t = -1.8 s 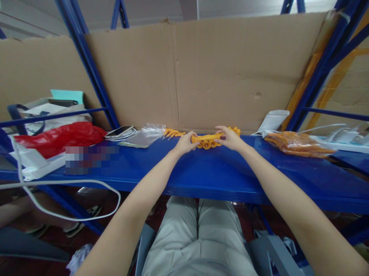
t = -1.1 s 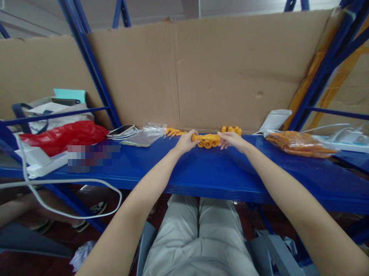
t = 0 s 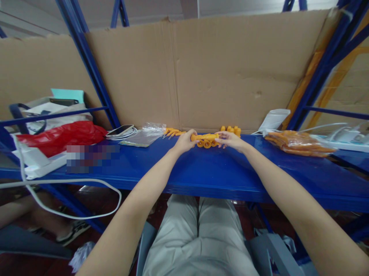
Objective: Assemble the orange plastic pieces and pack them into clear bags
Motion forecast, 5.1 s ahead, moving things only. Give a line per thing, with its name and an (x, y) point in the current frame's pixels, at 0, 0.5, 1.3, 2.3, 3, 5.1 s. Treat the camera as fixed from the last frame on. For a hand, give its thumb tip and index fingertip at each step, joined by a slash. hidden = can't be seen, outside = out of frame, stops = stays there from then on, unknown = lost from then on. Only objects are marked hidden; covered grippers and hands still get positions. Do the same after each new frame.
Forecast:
orange plastic funnel-ended piece: (206, 137) (206, 137) (206, 136) (206, 137) (206, 137) (217, 134)
right hand: (212, 139)/(212, 135) (212, 135)/(217, 141) (213, 133)/(213, 135) (212, 136)/(211, 139) (211, 136)/(212, 140) (217, 143)/(220, 134)

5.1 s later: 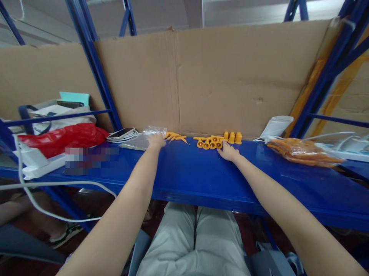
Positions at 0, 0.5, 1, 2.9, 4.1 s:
clear plastic bag with printed header: (142, 140) (149, 137) (149, 137) hidden (179, 151)
right hand: (217, 148)/(220, 140) (218, 148)/(219, 142) (218, 149)/(219, 142) (217, 149)/(213, 138) (220, 142)/(224, 135)

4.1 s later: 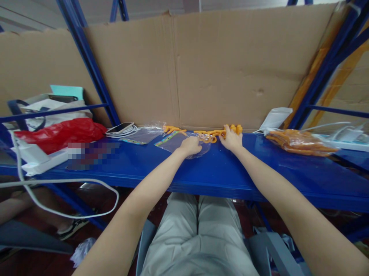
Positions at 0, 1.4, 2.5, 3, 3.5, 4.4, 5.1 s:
orange plastic funnel-ended piece: (219, 133) (221, 133) (218, 124) (215, 134) (203, 141) (191, 148) (187, 146)
left hand: (198, 146)/(198, 145) (197, 144)/(197, 146) (198, 145)/(198, 147) (196, 138)/(195, 143) (198, 136)/(200, 139) (186, 134)/(187, 135) (176, 139)/(177, 136)
right hand: (220, 135)/(224, 128) (220, 134)/(220, 134) (224, 123)/(225, 122) (219, 131)/(216, 130) (203, 144)/(202, 142) (199, 156)/(196, 148) (197, 151)/(198, 147)

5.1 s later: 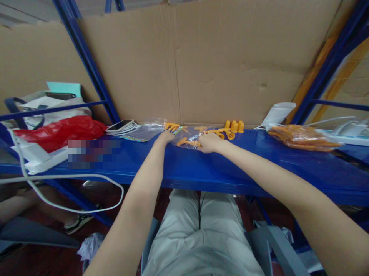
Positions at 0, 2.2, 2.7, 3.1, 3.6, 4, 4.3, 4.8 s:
orange plastic funnel-ended piece: (189, 143) (182, 142) (178, 143) (181, 144) (178, 151) stops
clear plastic bag with printed header: (188, 139) (183, 140) (184, 141) (185, 141) (184, 144) stops
right hand: (198, 147)/(199, 143) (187, 148)/(189, 146) (186, 145)/(183, 145) (186, 144)/(183, 145) (183, 148)/(182, 149) (187, 154)/(182, 155) (212, 124)/(205, 126) (208, 135)/(207, 137)

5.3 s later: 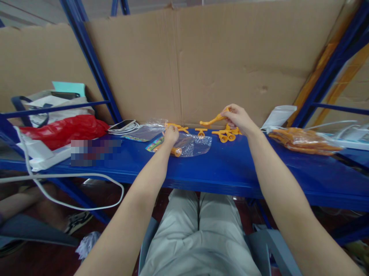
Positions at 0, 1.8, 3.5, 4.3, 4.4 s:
orange plastic funnel-ended piece: (223, 137) (223, 137) (223, 137) (216, 136) (215, 134)
left hand: (175, 127)/(176, 128) (166, 125)/(170, 125) (181, 135)/(182, 134) stops

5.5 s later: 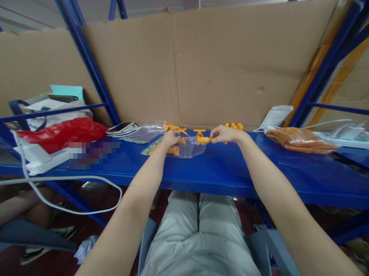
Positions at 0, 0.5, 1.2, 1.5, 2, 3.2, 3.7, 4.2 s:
orange plastic funnel-ended piece: (172, 151) (172, 151) (172, 151) (172, 151) (172, 151) (172, 151) (172, 151) (180, 151)
clear plastic bag with printed header: (180, 147) (180, 147) (181, 152) (181, 151) (181, 149) (182, 148) (182, 148) (187, 145)
orange plastic funnel-ended piece: (206, 140) (205, 143) (197, 140) (195, 137) (196, 138) (193, 139) (188, 139) (194, 136)
left hand: (179, 137)/(181, 135) (179, 134)/(181, 135) (184, 132)/(184, 138) (194, 128)/(191, 134) (191, 132)/(192, 133) (192, 131)/(193, 132) (179, 130)/(179, 132) (181, 136)/(180, 139)
right hand: (213, 141)/(210, 142) (212, 144)/(209, 145) (204, 141)/(201, 141) (203, 139)/(200, 140) (199, 139)/(197, 140) (192, 140)/(193, 142) (195, 141)/(197, 145) (201, 138)/(201, 139)

